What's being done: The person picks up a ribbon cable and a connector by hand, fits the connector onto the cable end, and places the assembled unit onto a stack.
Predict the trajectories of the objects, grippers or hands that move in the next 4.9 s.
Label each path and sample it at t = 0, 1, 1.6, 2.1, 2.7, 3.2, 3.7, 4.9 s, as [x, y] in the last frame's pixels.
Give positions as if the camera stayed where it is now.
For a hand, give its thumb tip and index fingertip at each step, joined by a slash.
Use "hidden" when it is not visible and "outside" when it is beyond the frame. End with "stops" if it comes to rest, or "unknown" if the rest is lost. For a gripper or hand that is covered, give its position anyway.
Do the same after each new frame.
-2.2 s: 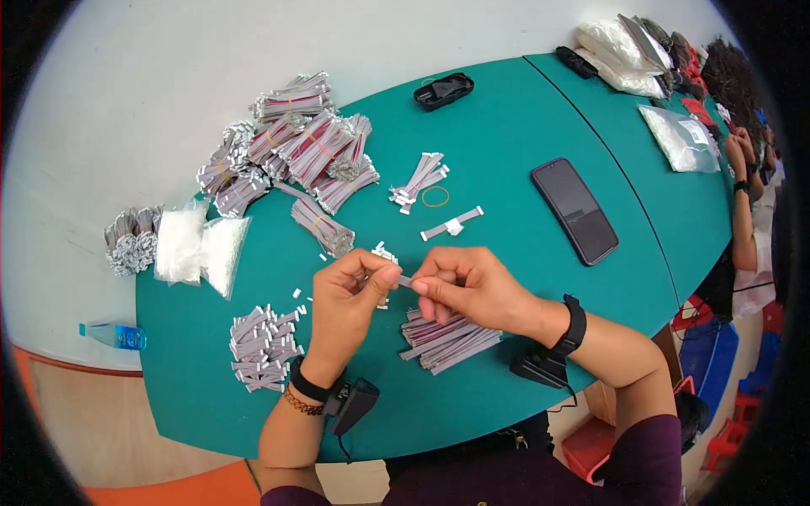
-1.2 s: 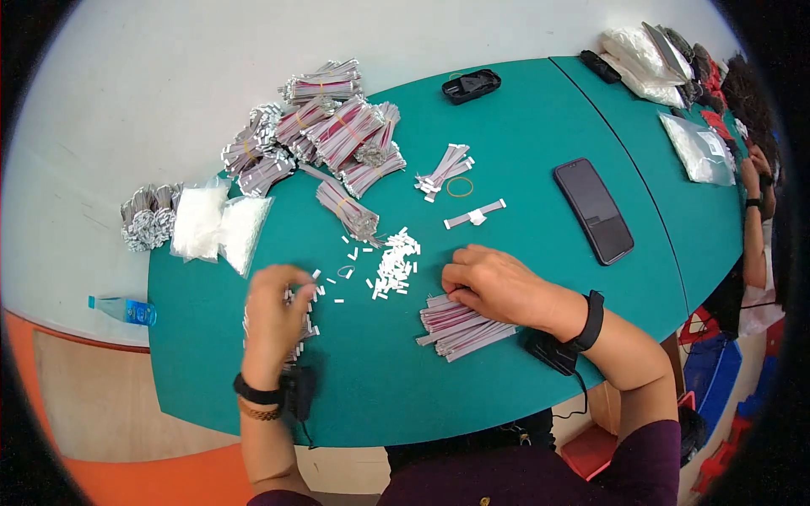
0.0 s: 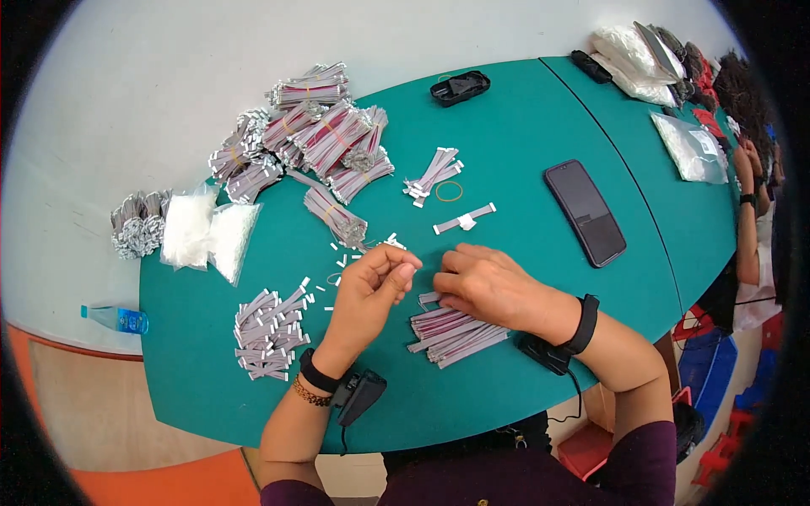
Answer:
grey ribbon cable: hidden hidden [435, 275] [438, 284] [441, 289] [439, 292] [438, 294] [456, 269]
right hand: [448, 296]/[454, 289] [453, 287]/[456, 281] [441, 269]/[442, 273] [434, 281]/[431, 287] [435, 281]/[434, 289] [432, 285]/[429, 295] [429, 289]/[424, 296] [437, 272]/[442, 281]

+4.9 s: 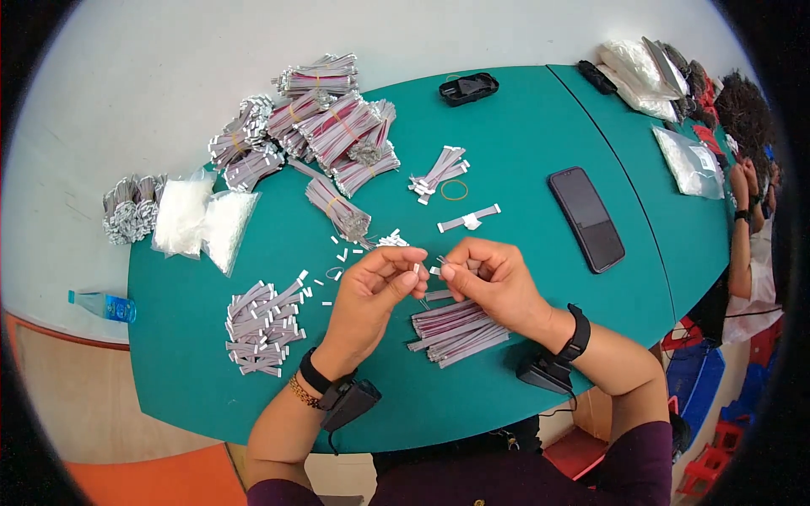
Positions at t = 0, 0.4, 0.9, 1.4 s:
small white connector: [416, 268] [417, 269] [418, 270] [431, 277]
left hand: [416, 274]/[421, 261] [410, 274]/[419, 263] [408, 268]/[420, 260] [419, 281]/[432, 274]

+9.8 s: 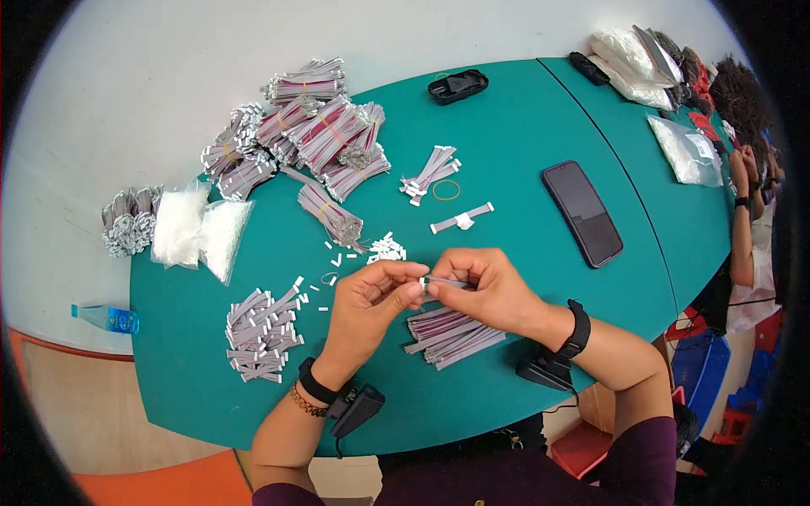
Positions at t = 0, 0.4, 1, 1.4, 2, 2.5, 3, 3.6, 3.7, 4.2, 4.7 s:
grey ribbon cable: [449, 283] [449, 285] [447, 286] [433, 291] [427, 291] [424, 294] [424, 295] [423, 292] [424, 292] [423, 293] [425, 286]
left hand: [420, 289]/[421, 274] [420, 294]/[423, 274] [420, 298]/[422, 278] [417, 291]/[416, 269] [417, 288]/[419, 270] [419, 286]/[418, 274] [420, 285]/[420, 277] [417, 284]/[419, 275] [418, 284]/[420, 275] [418, 283]/[419, 275] [410, 273]/[419, 279]

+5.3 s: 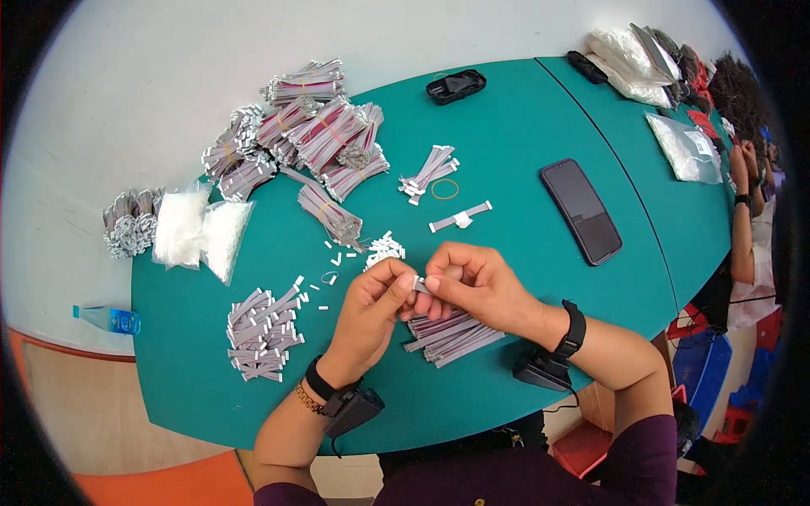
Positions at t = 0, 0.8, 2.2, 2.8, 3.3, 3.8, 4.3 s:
grey ribbon cable: [428, 288] [428, 290] [418, 278] [441, 262] [431, 281] [431, 284] [435, 294]
left hand: [408, 274]/[415, 289] [410, 277]/[415, 293] [403, 268]/[405, 273] [427, 292]/[425, 287] [417, 284]/[417, 277] stops
right hand: [431, 279]/[431, 287] [429, 284]/[432, 290] [429, 284]/[431, 287] [446, 247]/[448, 254] [430, 288]/[429, 290] [429, 284]/[428, 286] [426, 288]/[427, 295]

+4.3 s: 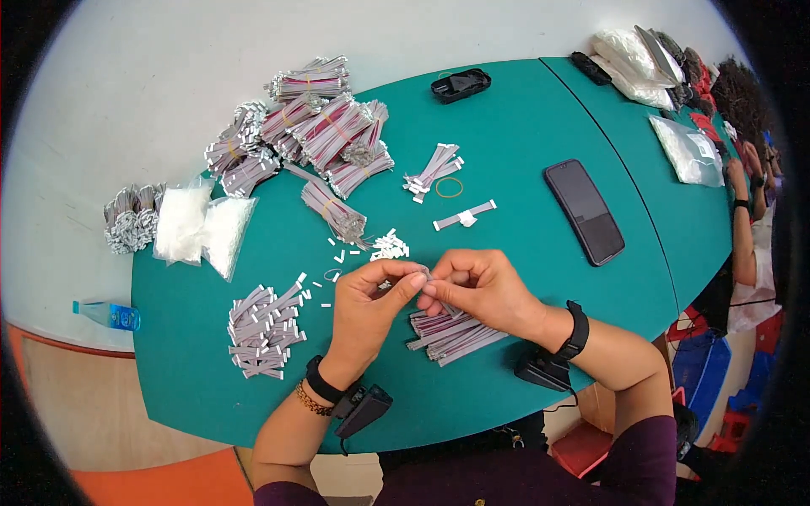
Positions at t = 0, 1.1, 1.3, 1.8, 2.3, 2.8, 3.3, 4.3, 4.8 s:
grey ribbon cable: [439, 292] [439, 287] [439, 283] [437, 279] [442, 273] [443, 275] [449, 273] [456, 271] [456, 269]
left hand: [419, 280]/[420, 272] [419, 276]/[419, 270] [420, 280]/[422, 271] [418, 279]/[421, 273] [423, 280]/[423, 270] [417, 276]/[421, 272] [421, 281]/[421, 273] [389, 275]/[389, 262] [405, 273]/[404, 261]
right hand: [431, 286]/[431, 293] [433, 277]/[432, 286] [434, 276]/[434, 285] [428, 280]/[427, 284] [436, 276]/[440, 283] [431, 281]/[439, 287] [434, 278]/[442, 284] stops

